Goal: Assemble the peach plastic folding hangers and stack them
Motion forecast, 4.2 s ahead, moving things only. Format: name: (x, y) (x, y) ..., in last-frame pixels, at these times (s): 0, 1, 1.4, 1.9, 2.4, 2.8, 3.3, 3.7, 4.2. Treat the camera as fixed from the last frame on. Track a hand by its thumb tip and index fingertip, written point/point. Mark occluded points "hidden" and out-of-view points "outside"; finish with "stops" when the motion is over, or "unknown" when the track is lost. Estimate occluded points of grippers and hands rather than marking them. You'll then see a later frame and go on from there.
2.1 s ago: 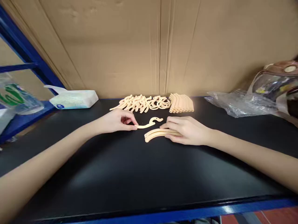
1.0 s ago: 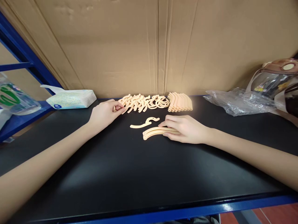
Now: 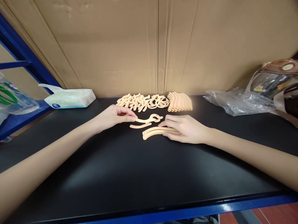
left hand: (137, 120)/(135, 120) (138, 128)/(139, 122) (141, 125)/(142, 125) (142, 124)/(146, 121) (142, 126)/(152, 122) (143, 125)/(149, 119) (140, 116)/(143, 117) (139, 114)/(141, 116) (134, 114)/(140, 115)
right hand: (165, 134)/(161, 129) (164, 128)/(160, 126) (164, 129)/(157, 124) (163, 129)/(156, 123) (163, 130)/(156, 123) (163, 130)/(156, 123) (169, 117)/(159, 120) (163, 106)/(163, 106) (161, 105)/(163, 107)

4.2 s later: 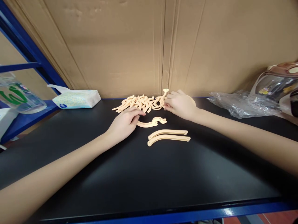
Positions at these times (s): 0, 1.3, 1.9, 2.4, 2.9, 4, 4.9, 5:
peach plastic hanger hook: (163, 100) (168, 128) (173, 124) (174, 126) (174, 126) (179, 115) stops
left hand: (140, 115)/(146, 116) (157, 125)/(163, 109) (158, 124)/(156, 119) (157, 127)/(160, 123) (157, 127)/(160, 124) (165, 130)/(161, 126) (169, 135)/(165, 129) (169, 136)/(166, 129)
right hand: (166, 106)/(167, 108) (178, 133)/(178, 134) (181, 122)/(177, 122) (181, 126)/(172, 123) (180, 126)/(174, 126) (180, 119)/(177, 119) stops

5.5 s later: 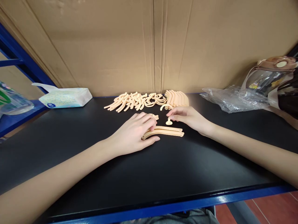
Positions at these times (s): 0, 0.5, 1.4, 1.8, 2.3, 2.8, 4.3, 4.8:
long curved peach hanger arm: (162, 132) (165, 136) (136, 130) (145, 127) (156, 127) stops
left hand: (159, 138)/(151, 134) (159, 137)/(151, 136) (151, 114)/(146, 122) (151, 127)/(148, 130) (157, 129)/(152, 135) (156, 132)/(154, 136) (156, 130)/(162, 124) (157, 129)/(159, 126)

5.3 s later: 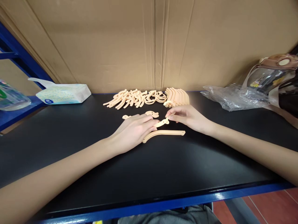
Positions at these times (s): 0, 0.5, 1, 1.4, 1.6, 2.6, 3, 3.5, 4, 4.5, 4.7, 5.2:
peach plastic hanger hook: (171, 110) (171, 110) (170, 110) (166, 108) (155, 102) (152, 105) (154, 107) (156, 110) (157, 109) (160, 111) stops
long curved peach hanger arm: (157, 125) (157, 125) (156, 125) (150, 124) (141, 123) (135, 133) (134, 136) (134, 137) (136, 137) (138, 137) (139, 136) (142, 135)
long curved peach hanger arm: (163, 132) (163, 132) (163, 132) (163, 132) (164, 133) (166, 125) (165, 125) (165, 126) (166, 130) stops
left hand: (157, 127)/(158, 125) (156, 127)/(158, 125) (155, 126)/(155, 127) (149, 128)/(157, 120) (152, 120)/(151, 119) (153, 117)/(153, 123) (156, 117)/(158, 120) (157, 121)/(160, 124) (158, 124)/(161, 125) (157, 123)/(160, 128) (158, 124)/(160, 131) (157, 124)/(158, 135)
right hand: (167, 118)/(166, 120) (167, 117)/(166, 120) (166, 119)/(165, 121) (164, 123)/(158, 116) (163, 138)/(157, 128) (164, 129)/(165, 129) (165, 128)/(165, 124) (165, 128)/(168, 123) (164, 134)/(170, 129) (164, 135)/(171, 134) (163, 135)/(173, 136) (162, 133)/(174, 135)

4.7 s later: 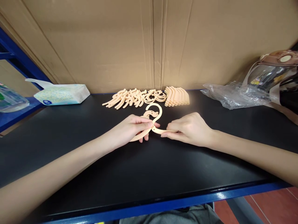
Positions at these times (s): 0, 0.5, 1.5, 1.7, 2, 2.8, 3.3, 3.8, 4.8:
peach plastic hanger hook: (160, 110) (161, 112) (166, 120) (167, 120) (166, 118) (167, 111) (170, 115) (170, 116) (170, 112)
long curved peach hanger arm: (139, 136) (142, 135) (128, 131) (128, 131) (128, 131) (158, 138) (168, 135) (172, 132) (169, 129)
long curved peach hanger arm: (166, 131) (167, 130) (170, 123) (170, 123) (168, 118) (170, 108) (170, 111) (171, 112) (175, 107)
left hand: (157, 123)/(160, 131) (157, 124)/(158, 134) (162, 138)/(145, 139) (162, 137)/(144, 139) (161, 137)/(144, 139) (161, 144)/(154, 140) (159, 137)/(157, 136) (155, 129)/(158, 126) (146, 120)/(148, 115)
right hand: (163, 135)/(174, 135) (163, 132)/(174, 134) (163, 135)/(170, 121) (163, 135)/(170, 118) (164, 134)/(164, 112) (170, 116)/(174, 119) (176, 113)/(172, 114) (176, 112)/(174, 111) (165, 132)/(169, 131)

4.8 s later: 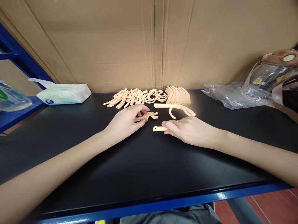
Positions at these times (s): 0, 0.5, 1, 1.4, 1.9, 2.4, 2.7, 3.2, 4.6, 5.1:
short peach hanger arm with notch: (145, 116) (144, 117) (145, 123) (146, 123) (148, 128) (150, 129) (150, 128) (152, 130) (152, 131) hidden
long curved peach hanger arm: (176, 106) (176, 105) (176, 108) (173, 105) (171, 105) (173, 102) (173, 102) (173, 107) (172, 109) (169, 109)
left hand: (147, 119)/(149, 114) (147, 121)/(147, 112) (143, 124)/(144, 124) (145, 124)/(144, 130) (160, 133)/(149, 129) (159, 132)/(148, 134) (160, 132)/(148, 134) (158, 133)/(148, 131) (154, 132)/(146, 135) (158, 133)/(151, 136)
right hand: (166, 132)/(170, 131) (169, 129)/(169, 128) (168, 128)/(167, 126) (167, 128)/(166, 125) (167, 129)/(167, 127) (166, 131)/(165, 128) (167, 130)/(166, 127) (167, 132)/(164, 127) (167, 133)/(164, 130) (167, 134)/(164, 132)

